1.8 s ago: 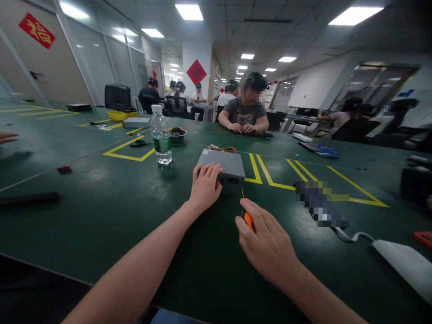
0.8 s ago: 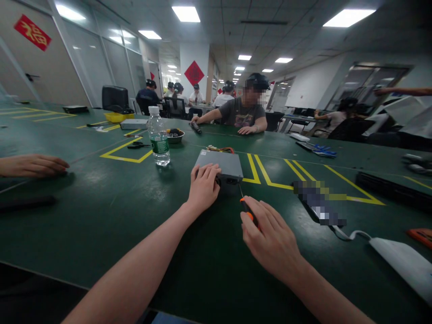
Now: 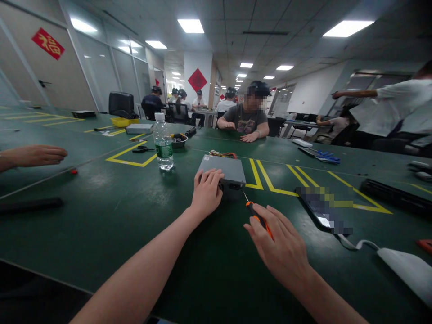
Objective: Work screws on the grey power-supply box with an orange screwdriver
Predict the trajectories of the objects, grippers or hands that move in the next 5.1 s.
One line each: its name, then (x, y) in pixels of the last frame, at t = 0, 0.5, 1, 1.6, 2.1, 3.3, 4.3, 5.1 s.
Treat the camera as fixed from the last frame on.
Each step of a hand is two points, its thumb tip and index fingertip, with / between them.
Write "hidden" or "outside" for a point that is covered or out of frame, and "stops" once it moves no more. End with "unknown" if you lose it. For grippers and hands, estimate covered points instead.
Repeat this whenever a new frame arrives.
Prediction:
orange and black screwdriver: (255, 213) (255, 212) (253, 215) (247, 219) (247, 217) (241, 212) (233, 215) (229, 216)
right hand: (251, 226)/(249, 222) (254, 226)/(248, 221) (254, 227)/(245, 225) (248, 230)/(240, 227) (245, 233)/(239, 224) (243, 228)/(238, 223) (234, 233)/(224, 226) (228, 243)/(220, 228)

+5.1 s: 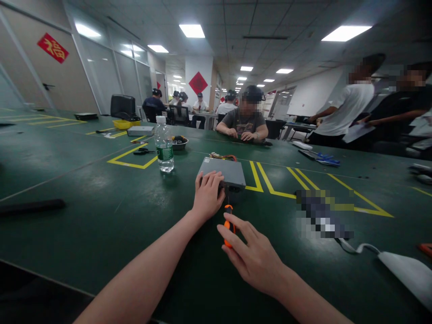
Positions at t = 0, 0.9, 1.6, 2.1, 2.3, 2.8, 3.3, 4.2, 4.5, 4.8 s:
orange and black screwdriver: (229, 218) (226, 217) (229, 218) (229, 218) (236, 214) (238, 213) (235, 213) (237, 215) (233, 217) (237, 210)
right hand: (228, 246)/(220, 230) (220, 242)/(221, 229) (224, 242)/(224, 226) (223, 237)/(225, 227) (230, 230)/(227, 222) (234, 227)/(229, 220) (232, 228)/(228, 222) (235, 225)/(228, 221) (231, 227)/(223, 224) (232, 220)/(236, 215)

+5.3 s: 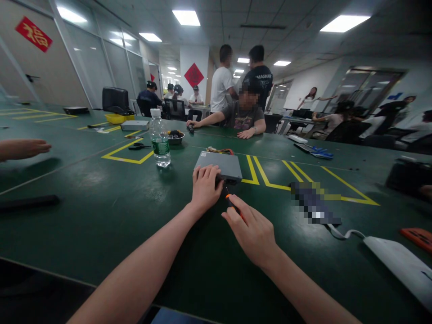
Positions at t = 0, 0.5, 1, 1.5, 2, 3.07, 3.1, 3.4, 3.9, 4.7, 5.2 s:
orange and black screwdriver: (232, 203) (248, 207) (254, 202) (243, 205) (244, 208) (252, 209) (253, 209) (256, 207) (249, 210) stops
right hand: (227, 215)/(227, 211) (246, 214)/(247, 208) (252, 210)/(253, 204) (244, 220)/(239, 209) (241, 224)/(235, 209) (253, 226)/(248, 218) (253, 226)/(248, 217) (256, 222)/(255, 212) (246, 222)/(242, 215) (243, 225)/(240, 217) (237, 231)/(238, 219)

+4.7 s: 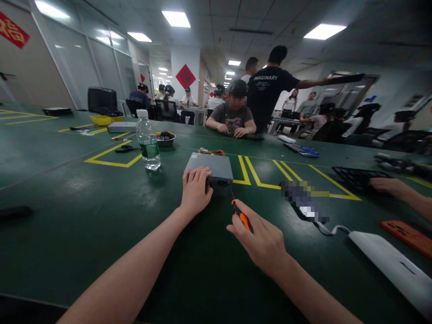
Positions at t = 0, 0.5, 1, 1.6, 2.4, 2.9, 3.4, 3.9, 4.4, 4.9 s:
orange and black screwdriver: (238, 212) (237, 212) (235, 215) (235, 215) (239, 219) (230, 215) (218, 213) (214, 215) stops
right hand: (234, 228)/(231, 220) (228, 235)/(229, 222) (228, 232)/(232, 221) (230, 226)/(234, 224) (236, 227)/(239, 223) (229, 224)/(230, 218) (220, 233)/(212, 228) (209, 242)/(204, 229) (211, 243)/(204, 225) (210, 244)/(204, 224)

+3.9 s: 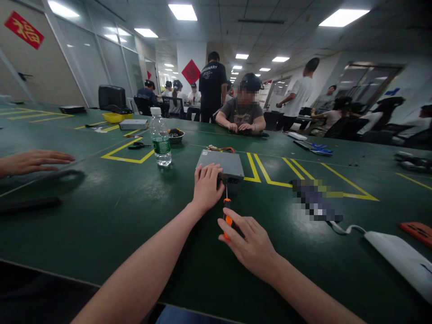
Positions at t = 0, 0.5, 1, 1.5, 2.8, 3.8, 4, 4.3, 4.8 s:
orange and black screwdriver: (227, 211) (227, 208) (227, 210) (226, 211) (226, 211) (235, 211) (233, 209) (230, 209) (237, 208)
right hand: (224, 236)/(219, 223) (226, 236)/(219, 219) (225, 237)/(219, 218) (222, 240)/(217, 222) (219, 239)/(217, 221) (226, 221)/(227, 211) (221, 228)/(227, 225) (228, 228)/(223, 214) (227, 228)/(230, 221)

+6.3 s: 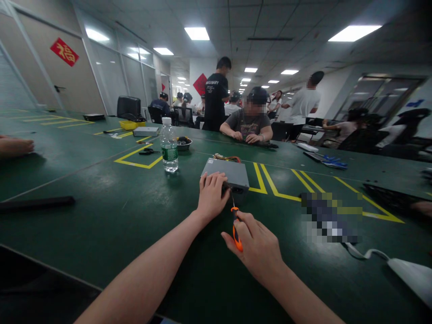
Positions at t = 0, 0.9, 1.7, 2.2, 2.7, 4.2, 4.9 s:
orange and black screwdriver: (236, 220) (236, 222) (257, 223) (256, 222) (252, 221) (258, 221) (250, 220)
right hand: (227, 231)/(234, 228) (230, 232)/(229, 227) (252, 227)/(251, 227) (249, 228)/(249, 226) (250, 231)/(244, 225) (252, 231)/(252, 225) (251, 236)/(242, 227)

